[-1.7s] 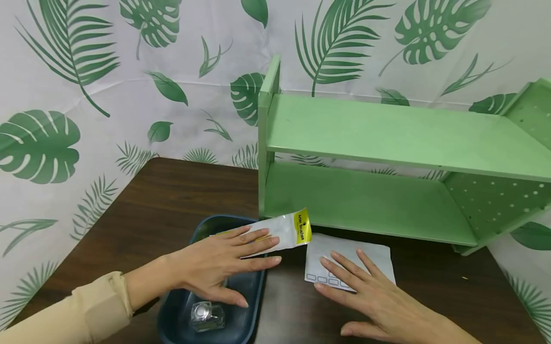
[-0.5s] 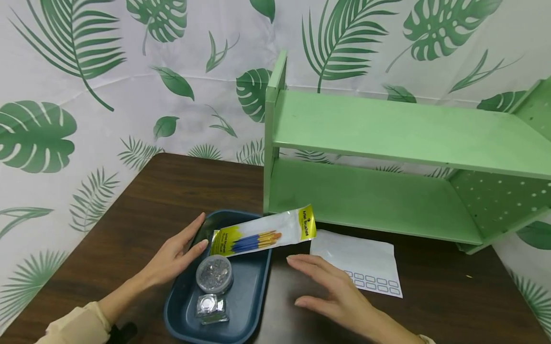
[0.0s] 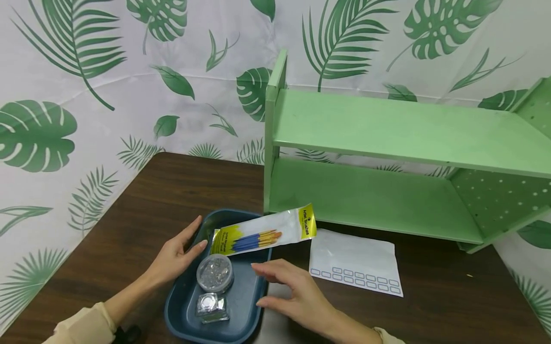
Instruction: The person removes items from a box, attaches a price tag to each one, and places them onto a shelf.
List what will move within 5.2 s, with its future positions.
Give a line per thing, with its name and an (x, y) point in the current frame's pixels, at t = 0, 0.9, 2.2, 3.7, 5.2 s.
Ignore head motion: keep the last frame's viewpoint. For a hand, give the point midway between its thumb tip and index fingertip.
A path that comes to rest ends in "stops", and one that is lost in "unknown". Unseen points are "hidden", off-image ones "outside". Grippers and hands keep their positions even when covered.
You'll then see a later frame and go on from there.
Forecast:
clear glass perfume bottle: (212, 307) (212, 307) (211, 305) (331, 278) (353, 300)
right hand: (258, 284) (211, 299) (209, 299) (344, 270) (365, 295)

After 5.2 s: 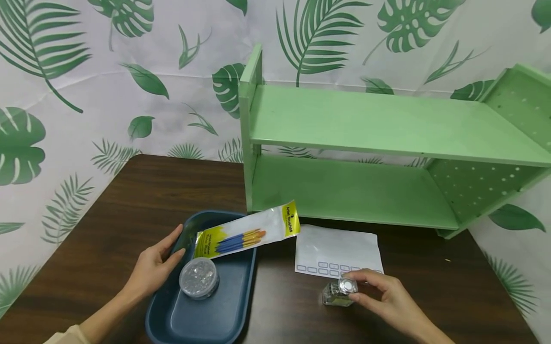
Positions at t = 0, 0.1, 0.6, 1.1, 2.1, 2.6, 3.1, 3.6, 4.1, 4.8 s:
left hand: (186, 237) (187, 237) (187, 237) (187, 237) (237, 235) (303, 264) (301, 247) (302, 252) (305, 250) (308, 256)
right hand: (350, 287) (350, 288) (361, 271) (380, 242) (378, 240) (378, 241) (378, 242) (379, 242) (380, 241) (383, 240)

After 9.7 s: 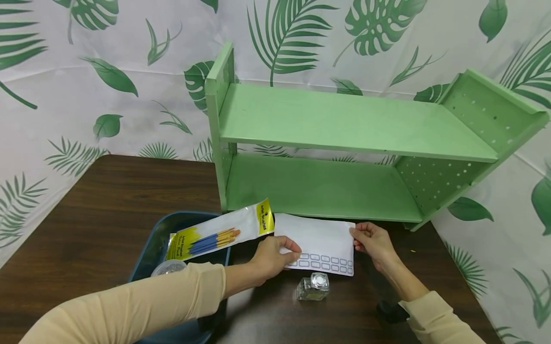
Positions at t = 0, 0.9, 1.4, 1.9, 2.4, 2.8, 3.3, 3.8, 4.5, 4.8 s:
small blue-bordered price sticker: (304, 256) (295, 259) (292, 263) (294, 267) (302, 261) (314, 262) (318, 270) (319, 278) (317, 297) (317, 298)
left hand: (302, 256) (293, 260) (290, 265) (292, 267) (300, 260) (312, 261) (316, 267) (317, 275) (315, 298) (313, 299)
right hand: (355, 228) (357, 231) (356, 232) (356, 231) (349, 238) (329, 257) (328, 267) (329, 275) (326, 295) (325, 299)

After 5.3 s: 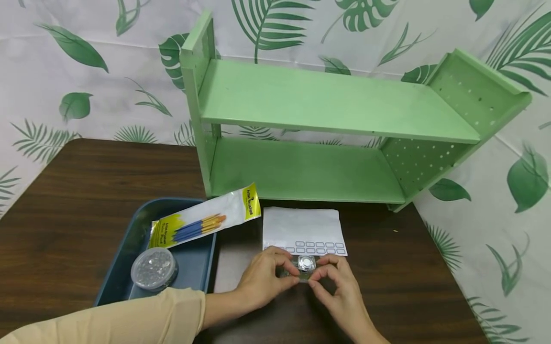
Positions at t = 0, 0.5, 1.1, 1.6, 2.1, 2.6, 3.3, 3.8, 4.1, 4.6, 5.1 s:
left hand: (301, 278) (301, 279) (301, 280) (302, 280) (302, 279) (300, 278) (297, 276) (296, 272) (295, 271) (289, 256) (241, 183)

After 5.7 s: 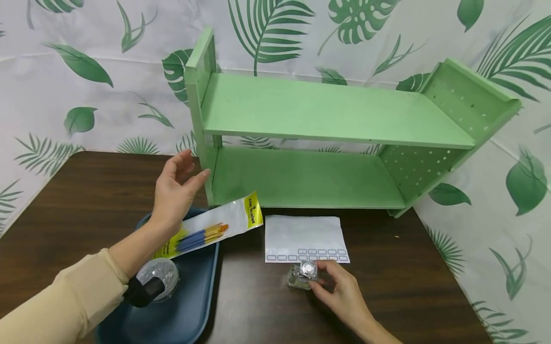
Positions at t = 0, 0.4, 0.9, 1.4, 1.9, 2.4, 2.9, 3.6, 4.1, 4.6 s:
clear glass perfume bottle: (303, 275) (302, 275) (301, 278) (301, 277) (317, 220) (304, 122) (277, 104) (273, 100) stops
small blue-bordered price sticker: hidden hidden hidden hidden (321, 223) (308, 120) (277, 98) (273, 94) stops
left hand: (201, 161) (213, 163) (211, 165) (212, 165) (212, 165) (212, 167) (212, 167) (212, 167) (212, 167) (199, 175)
right hand: (312, 277) (312, 277) (311, 279) (311, 276) (332, 219) (324, 123) (292, 96) (288, 91) (289, 88) (314, 95)

